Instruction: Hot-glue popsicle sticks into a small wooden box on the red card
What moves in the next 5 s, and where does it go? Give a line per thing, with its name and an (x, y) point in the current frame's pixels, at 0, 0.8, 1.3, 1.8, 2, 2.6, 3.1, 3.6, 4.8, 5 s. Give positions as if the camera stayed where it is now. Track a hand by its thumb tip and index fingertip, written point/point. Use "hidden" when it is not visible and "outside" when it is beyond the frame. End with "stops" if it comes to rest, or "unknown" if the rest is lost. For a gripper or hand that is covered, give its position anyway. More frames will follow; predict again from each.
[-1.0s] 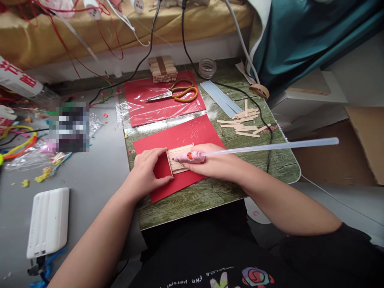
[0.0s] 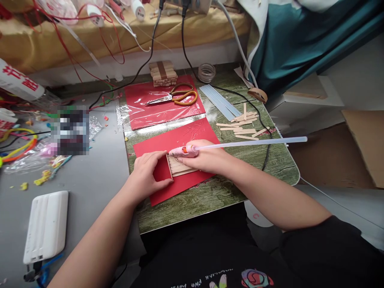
pink hot glue gun: (188, 151) (186, 150) (186, 151) (188, 150) (189, 149) (194, 143) (187, 144) (188, 144) (193, 145) (193, 145)
right hand: (178, 158)/(181, 160) (179, 158)/(174, 159) (178, 158)/(173, 160) (179, 157)/(174, 160) (180, 157)/(175, 160) (186, 154)/(179, 151) (181, 154)/(173, 156) (181, 154)/(173, 153) (184, 154)/(177, 153) (185, 154)/(177, 153)

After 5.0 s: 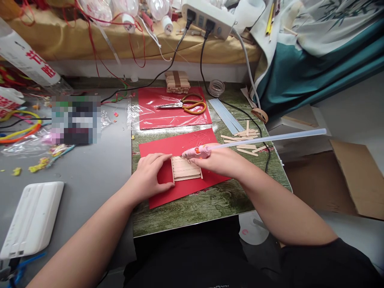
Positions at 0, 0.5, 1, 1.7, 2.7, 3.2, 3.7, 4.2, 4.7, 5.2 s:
pink hot glue gun: (200, 152) (203, 152) (206, 151) (228, 148) (211, 157) (203, 160) (202, 168) (201, 170) (196, 157) (195, 157)
left hand: (173, 182)/(172, 157) (173, 182)/(173, 157) (173, 182)/(172, 157) (172, 182)/(172, 157) (173, 183)/(171, 157) (174, 182)/(171, 159) (172, 170)/(169, 159) (172, 171)/(170, 161) (169, 169)/(169, 161) (169, 169)/(170, 161)
right hand: (192, 160)/(184, 158) (195, 159)/(187, 158) (198, 159)/(190, 158) (212, 156)/(206, 150) unknown

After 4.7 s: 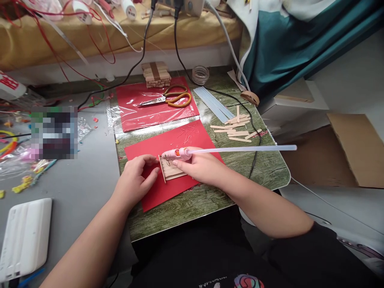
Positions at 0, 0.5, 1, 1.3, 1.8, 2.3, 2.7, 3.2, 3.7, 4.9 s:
pink hot glue gun: (181, 154) (181, 154) (181, 155) (180, 156) (181, 158) (182, 160) (183, 162) (184, 164) (185, 172) (226, 158)
left hand: (157, 170)/(157, 162) (157, 170)/(157, 162) (157, 170)/(157, 162) (160, 172)/(158, 162) (161, 172)/(159, 161) (162, 172)/(159, 162) (161, 172)/(159, 163) (162, 171)/(159, 162) (162, 172)/(160, 163) (169, 181)/(169, 175)
right hand: (174, 162)/(166, 156) (173, 161)/(162, 155) (172, 163)/(162, 157) (172, 162)/(161, 157) (174, 165)/(164, 158) (174, 165)/(170, 167) (175, 167)/(175, 172) (176, 171)/(173, 173) (179, 179)/(187, 182) (224, 157)/(218, 158)

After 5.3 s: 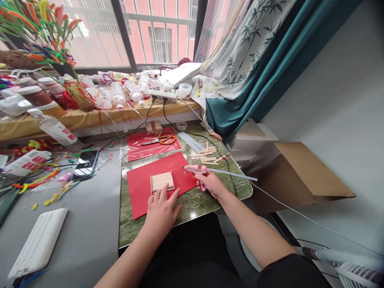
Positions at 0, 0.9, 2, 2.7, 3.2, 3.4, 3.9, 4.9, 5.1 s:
pink hot glue gun: (200, 173) (202, 180) (193, 177) (195, 177) (197, 173) (196, 173) (196, 175) (193, 175) (192, 177)
popsicle stick box: (162, 182) (162, 182) (162, 182) (162, 182) (162, 182) (162, 182) (162, 182) (157, 184) (154, 185)
left hand: (178, 203)/(178, 190) (199, 198)/(196, 198) (200, 192)/(200, 195) (202, 192)/(202, 194) (199, 197)/(199, 190) (174, 198)/(172, 188) (171, 194)/(152, 173) (161, 194)/(152, 170) (155, 196)/(153, 171)
right hand: (194, 176)/(195, 177) (196, 181)/(193, 181) (210, 175)/(210, 174) (206, 176)/(207, 175) (197, 178)/(196, 178) (196, 177)/(196, 180) (196, 179)/(197, 182) (194, 178)/(198, 187) (194, 181)/(200, 188)

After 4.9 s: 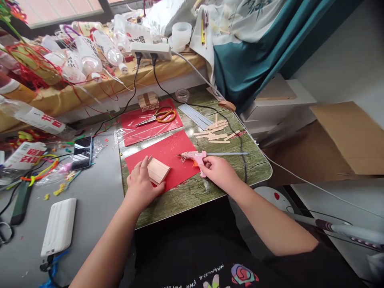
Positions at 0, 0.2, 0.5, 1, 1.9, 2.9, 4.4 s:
popsicle stick box: (157, 170) (154, 172) (156, 170) (152, 171) (151, 175) (149, 176) (154, 173)
single popsicle stick: hidden hidden hidden hidden (192, 157) (156, 172) (154, 167)
left hand: (162, 181)/(148, 157) (156, 184)/(150, 157) (159, 180)/(151, 154) (154, 181)/(151, 156) (150, 185)/(150, 159) (148, 188)/(149, 162) (155, 178)/(154, 157)
right hand: (198, 163)/(203, 172) (198, 166)/(205, 174) (198, 166)/(205, 174) (209, 150)/(209, 152) (187, 154)/(186, 148) (157, 173)/(155, 171) (156, 171)/(153, 168)

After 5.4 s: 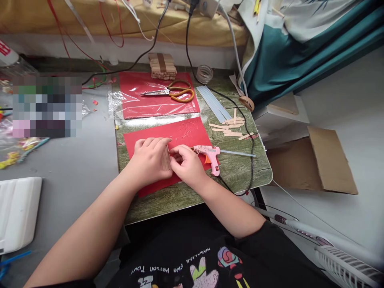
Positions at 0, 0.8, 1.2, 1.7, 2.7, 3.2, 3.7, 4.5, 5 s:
right hand: (173, 159)/(169, 156) (181, 175)/(174, 168) (184, 173)/(175, 165) (177, 171)/(172, 164) (171, 162)/(168, 155) (170, 158)/(168, 152) (170, 156)/(173, 161) stops

